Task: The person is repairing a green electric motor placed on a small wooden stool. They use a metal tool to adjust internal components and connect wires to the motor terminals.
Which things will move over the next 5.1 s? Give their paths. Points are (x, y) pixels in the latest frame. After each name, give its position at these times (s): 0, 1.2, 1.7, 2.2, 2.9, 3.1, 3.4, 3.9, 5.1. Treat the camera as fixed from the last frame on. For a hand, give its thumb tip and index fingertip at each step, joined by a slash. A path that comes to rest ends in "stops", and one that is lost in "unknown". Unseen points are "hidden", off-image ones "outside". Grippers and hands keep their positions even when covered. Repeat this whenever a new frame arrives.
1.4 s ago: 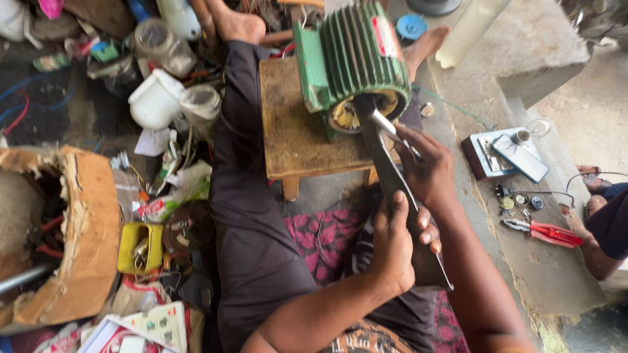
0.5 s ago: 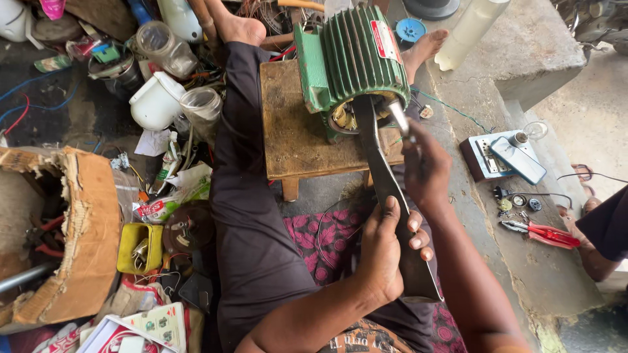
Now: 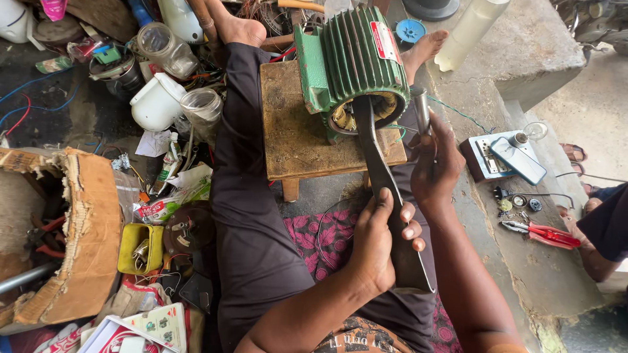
green electric motor: (353, 69) (353, 69) (353, 69) (353, 69) (353, 72) (343, 85) (330, 83) (338, 78) (328, 54)
long flat dark metal blade: (389, 196) (387, 231) (364, 274) (343, 275) stops
short silver metal rod: (424, 118) (399, 182) (345, 235) (314, 248) (323, 240) stops
short wooden stick: (386, 143) (386, 143) (386, 143) (386, 143) (386, 143) (372, 152) (372, 145) (391, 138) (401, 90)
left hand: (385, 189)/(395, 200) (394, 242)/(400, 240) (342, 270)/(334, 263) (292, 179)/(295, 177) (388, 7)/(348, 27) (379, 18)/(349, 27) (330, 2)/(315, 10) outside/(273, 7) (306, 17)/(268, 13)
right hand: (425, 138)/(428, 118) (385, 201)/(394, 175) (346, 255)/(344, 233) (330, 254)/(326, 246) (358, 191)/(361, 193) (358, 158)/(372, 140) (359, 153)/(374, 141) (377, 156)/(392, 153) (358, 145)/(377, 108)

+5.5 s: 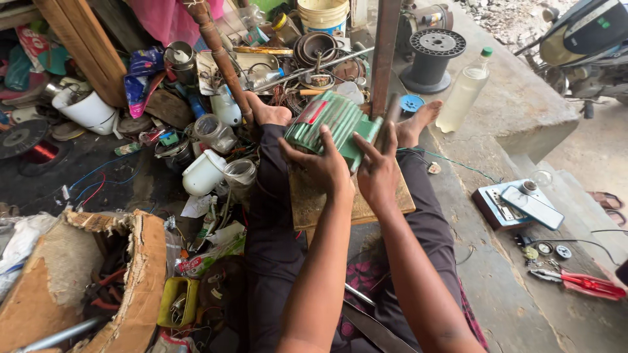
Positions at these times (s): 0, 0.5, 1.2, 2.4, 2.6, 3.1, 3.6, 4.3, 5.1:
green electric motor: (331, 129) (316, 143) (311, 152) (314, 158) (314, 158) (315, 159) (317, 155) (346, 138) (335, 141)
short wooden stick: (387, 127) (360, 103) (368, 169) (366, 197) (366, 197) (369, 194) (377, 231) (336, 200) (338, 210)
left hand: (323, 124)/(274, 137) (327, 145)/(284, 181) (278, 186)/(273, 168) (306, 248)/(289, 229) (299, 244)/(286, 223) (266, 144)/(285, 134) (276, 119)/(284, 127) (315, 93)/(308, 97) (302, 99)/(299, 118)
right hand: (366, 158)/(354, 131) (356, 137)/(339, 126) (373, 210)/(369, 181) (364, 258)/(393, 219) (362, 255)/(390, 219) (369, 216)/(372, 183) (386, 275)/(387, 247) (327, 218)/(329, 200) (350, 228)/(357, 210)

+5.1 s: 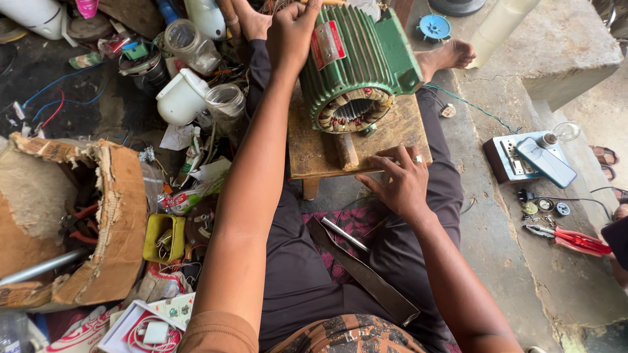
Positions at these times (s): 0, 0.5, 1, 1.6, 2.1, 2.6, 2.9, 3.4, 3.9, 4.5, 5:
long flat dark metal blade: (360, 273) (360, 273) (360, 273) (360, 273) (360, 273) (360, 273) (360, 273) (360, 280) (358, 265) (371, 274) (375, 276)
short silver metal rod: (344, 234) (344, 234) (344, 234) (334, 231) (341, 216) (346, 233) (380, 229) outside outside (398, 281) (383, 271)
left hand: (317, 1)/(309, 30) (297, 172)/(280, 153) (317, 184)/(282, 159) (325, 188)/(286, 166) (333, 186)/(297, 169) (344, 204)/(290, 188) (342, 212)/(295, 195) (350, 245)/(323, 225) (343, 259)/(328, 247) (362, 273)/(363, 267) (361, 258)/(364, 270)
right hand: (359, 177)/(371, 157) (362, 197)/(368, 161) (350, 221)/(365, 181) (345, 241)/(344, 226) (349, 229)/(348, 217) (346, 240)/(350, 229) (364, 230)/(375, 218) (594, 252)/outside outside (366, 284)/(366, 254) (364, 292)/(367, 259)

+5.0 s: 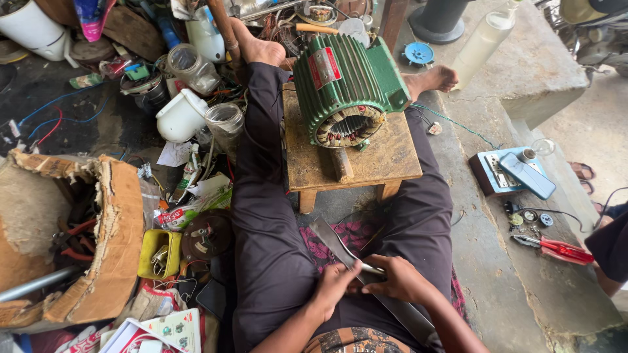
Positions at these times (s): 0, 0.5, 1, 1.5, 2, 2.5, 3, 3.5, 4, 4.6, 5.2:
long flat dark metal blade: (373, 281) (348, 266) (346, 270) (348, 272) (346, 269) (345, 264) (345, 268) (336, 264) (340, 268) (346, 267) (270, 259)
short silver metal rod: (381, 273) (354, 265) (337, 274) (340, 276) (335, 272) (336, 268) (337, 271) (334, 271) (349, 281) (408, 317) (366, 300)
left hand: (359, 262)/(362, 275) (338, 245)/(346, 249) (329, 246)/(337, 252) (337, 247)/(341, 253) (332, 246)/(339, 252) (334, 243)/(340, 249) (336, 245)/(340, 251) (330, 249)/(340, 253) (347, 278)/(342, 259) (340, 265)/(337, 280) (262, 263)/(266, 250)
right hand: (364, 294)/(365, 263) (349, 278)/(347, 241) (380, 312)/(380, 275) (448, 334)/(490, 290) (440, 329)/(493, 278) (433, 329)/(489, 271) (428, 329)/(491, 262) (349, 285)/(356, 227) (357, 309)/(341, 254) (357, 283)/(350, 263) (362, 312)/(366, 286)

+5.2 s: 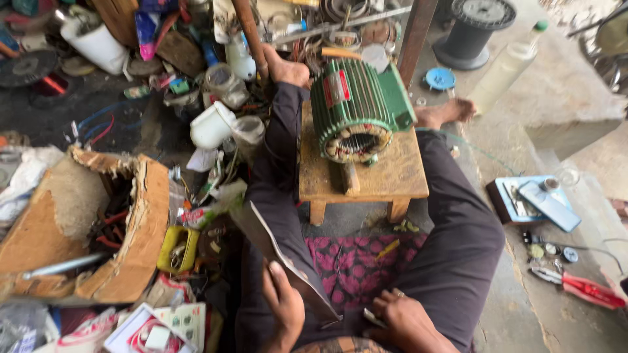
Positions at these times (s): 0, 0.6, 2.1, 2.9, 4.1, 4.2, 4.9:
long flat dark metal blade: (285, 265) (340, 265) (377, 200) (374, 189) (374, 184) stops
short silver metal rod: (375, 318) (369, 333) (405, 180) (379, 156) (364, 152) (365, 151) (377, 151)
left hand: (276, 267)/(282, 255) (335, 283)/(358, 285) (373, 196)/(388, 204) (370, 183)/(380, 190) stops
right hand: (370, 331)/(377, 304) (379, 334)/(368, 322) (421, 193)/(409, 178) (387, 161)/(378, 148) (382, 166)/(369, 152) (385, 165)/(369, 151) (388, 162)/(381, 145)

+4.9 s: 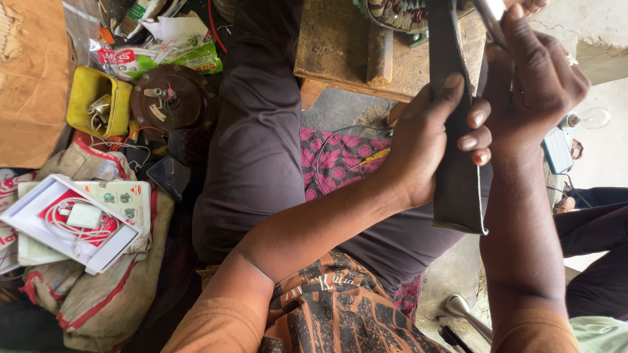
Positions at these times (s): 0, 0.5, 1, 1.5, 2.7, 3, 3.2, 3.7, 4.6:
short silver metal rod: (494, 24) (514, 33) (479, 23) (485, 38) (507, 26) (534, 19) (473, 32) (494, 20) (511, 16)
left hand: (456, 76)/(462, 93) (454, 75)/(459, 97) (450, 70)/(464, 85) (458, 84)/(469, 98) (445, 68)/(453, 88) (441, 67)/(450, 93) (442, 74)/(455, 96) (441, 70)/(449, 94) (454, 72)/(460, 96)
right hand: (495, 56)/(520, 15) (509, 40)/(537, 7) (490, 49)/(499, 20) (491, 58)/(511, 36) (504, 62)/(531, 23) (529, 38)/(544, 4) (494, 52)/(494, 28) (497, 52)/(503, 25) (519, 50)/(533, 17)

